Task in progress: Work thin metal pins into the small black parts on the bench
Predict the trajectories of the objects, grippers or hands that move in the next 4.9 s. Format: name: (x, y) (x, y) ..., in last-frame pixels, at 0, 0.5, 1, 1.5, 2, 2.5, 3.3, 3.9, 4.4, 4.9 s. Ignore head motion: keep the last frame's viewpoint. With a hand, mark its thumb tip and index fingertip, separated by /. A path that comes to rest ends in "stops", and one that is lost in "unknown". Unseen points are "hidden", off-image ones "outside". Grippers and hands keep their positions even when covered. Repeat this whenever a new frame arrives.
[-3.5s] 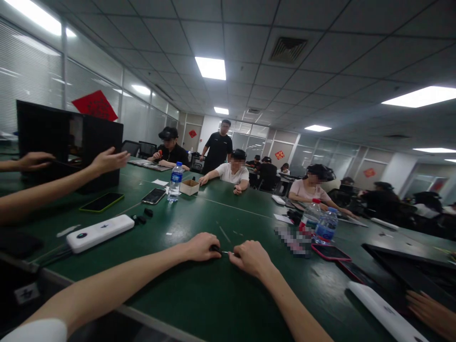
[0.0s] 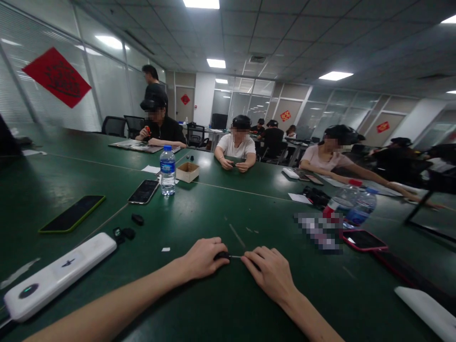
left hand: (228, 261)/(226, 255) (228, 263)/(226, 257) (228, 262)/(225, 255) (227, 263)/(226, 255) (228, 264)/(225, 256) (228, 264)/(224, 257) (227, 265)/(225, 258) (200, 222)/(196, 220) (167, 195)/(161, 194) (172, 199)/(168, 196)
right hand: (245, 257)/(245, 257) (246, 260)/(245, 259) (247, 259)/(245, 256) (245, 261)/(245, 259) (246, 261)/(245, 259) (244, 260)/(245, 258) (245, 260)/(245, 260) (245, 261)/(242, 262) (244, 262)/(242, 263) (240, 265)/(239, 264)

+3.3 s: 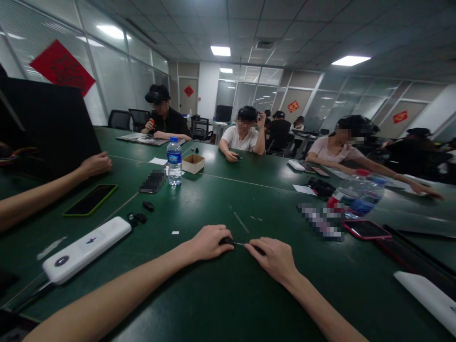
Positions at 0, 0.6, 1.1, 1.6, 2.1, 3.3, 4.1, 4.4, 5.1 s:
left hand: (233, 248)/(231, 242) (207, 210)/(203, 208) (175, 185)/(169, 184) (180, 189)/(176, 187) (181, 188)/(175, 186) (174, 189)/(167, 188) (235, 240)/(232, 233) (235, 243)/(234, 235) (236, 244)/(233, 238)

